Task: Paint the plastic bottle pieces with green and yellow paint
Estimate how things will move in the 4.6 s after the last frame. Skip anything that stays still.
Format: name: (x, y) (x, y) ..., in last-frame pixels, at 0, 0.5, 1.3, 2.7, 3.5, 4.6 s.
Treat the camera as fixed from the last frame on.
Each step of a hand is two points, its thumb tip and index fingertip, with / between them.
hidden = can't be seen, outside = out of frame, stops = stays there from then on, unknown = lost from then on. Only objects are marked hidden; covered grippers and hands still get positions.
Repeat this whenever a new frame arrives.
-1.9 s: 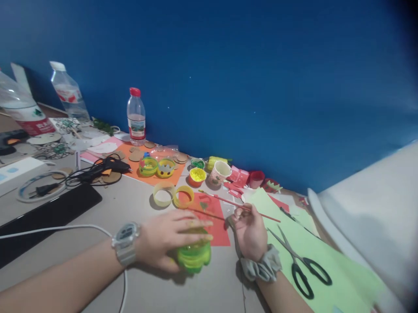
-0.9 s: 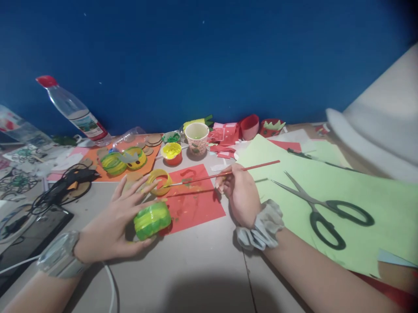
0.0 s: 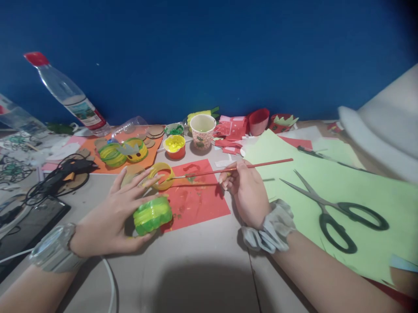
left hand: (151, 227)/(167, 198) (151, 226)/(166, 199) (151, 225)/(165, 199) (162, 229)/(171, 191) (156, 222)/(169, 189) (155, 223)/(169, 190)
right hand: (236, 157)/(230, 168) (238, 156)/(232, 167) (238, 158)/(231, 165) (242, 163)/(237, 170) (242, 161)/(236, 169) (241, 157)/(238, 168)

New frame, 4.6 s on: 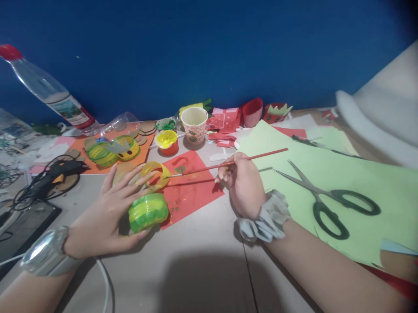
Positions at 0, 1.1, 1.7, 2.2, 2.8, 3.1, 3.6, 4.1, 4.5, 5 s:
green and yellow painted bottle bottom: (148, 212) (128, 221) (162, 282) (153, 220) (118, 201) (119, 209) (137, 228) (139, 228) (141, 228) (143, 227)
deep yellow plastic ring: (155, 176) (145, 185) (145, 185) (145, 185) (145, 185) (145, 185) (147, 192) (149, 190) (149, 190) (151, 193)
left hand: (147, 221)/(161, 187) (128, 235)/(140, 195) (151, 294)/(178, 245) (155, 234)/(155, 190) (113, 210)/(120, 188) (122, 227)/(123, 196) (143, 245)/(152, 197) (142, 243)/(151, 199) (141, 243)/(152, 208) (144, 241)/(155, 202)
right hand: (233, 150)/(230, 161) (240, 147)/(227, 153) (225, 148)/(228, 161) (217, 150)/(211, 158) (229, 148)/(217, 157) (230, 148)/(221, 159) (214, 162)/(212, 173) (215, 159)/(215, 171) (216, 158)/(215, 170) (217, 159)/(218, 170)

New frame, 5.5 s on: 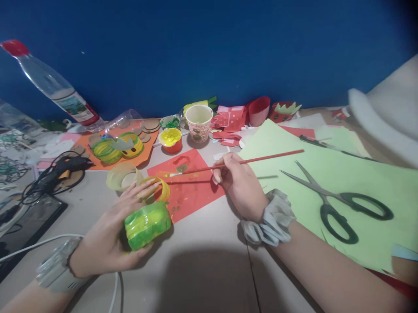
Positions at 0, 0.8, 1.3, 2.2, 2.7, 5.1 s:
green and yellow painted bottle bottom: (148, 225) (138, 233) (118, 252) (99, 262) (105, 263) (117, 207)
long red paintbrush: (233, 164) (234, 162) hidden (226, 182) (216, 175) hidden
deep yellow plastic ring: (156, 190) (154, 194) (159, 205) stops
left hand: (148, 238)/(159, 201) (139, 246)/(145, 212) (126, 262)/(124, 222) (114, 272)/(103, 242) (122, 274)/(114, 237) (114, 231)/(132, 183)
right hand: (223, 157)/(220, 167) (221, 148)/(219, 160) (192, 171)/(195, 210) (197, 155)/(205, 192) (198, 155)/(205, 184) unknown

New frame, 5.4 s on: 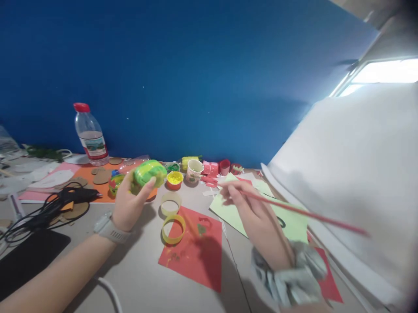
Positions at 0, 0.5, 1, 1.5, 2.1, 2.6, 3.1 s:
green and yellow painted bottle bottom: (150, 174) (147, 181) (148, 181) (155, 183) (156, 184) stops
long red paintbrush: (281, 204) (190, 147) (194, 144) (206, 160) (198, 180) (201, 174) (208, 176)
left hand: (157, 182)/(152, 173) (154, 183)/(149, 178) (154, 182)/(150, 176) (163, 189)/(155, 174) (164, 191)/(157, 174) stops
right hand: (232, 186)/(222, 192) (178, 149)/(181, 154) (184, 143)/(187, 151) (184, 156)/(182, 172) (175, 170)/(175, 184) (178, 172)/(177, 185) (188, 171)/(185, 184)

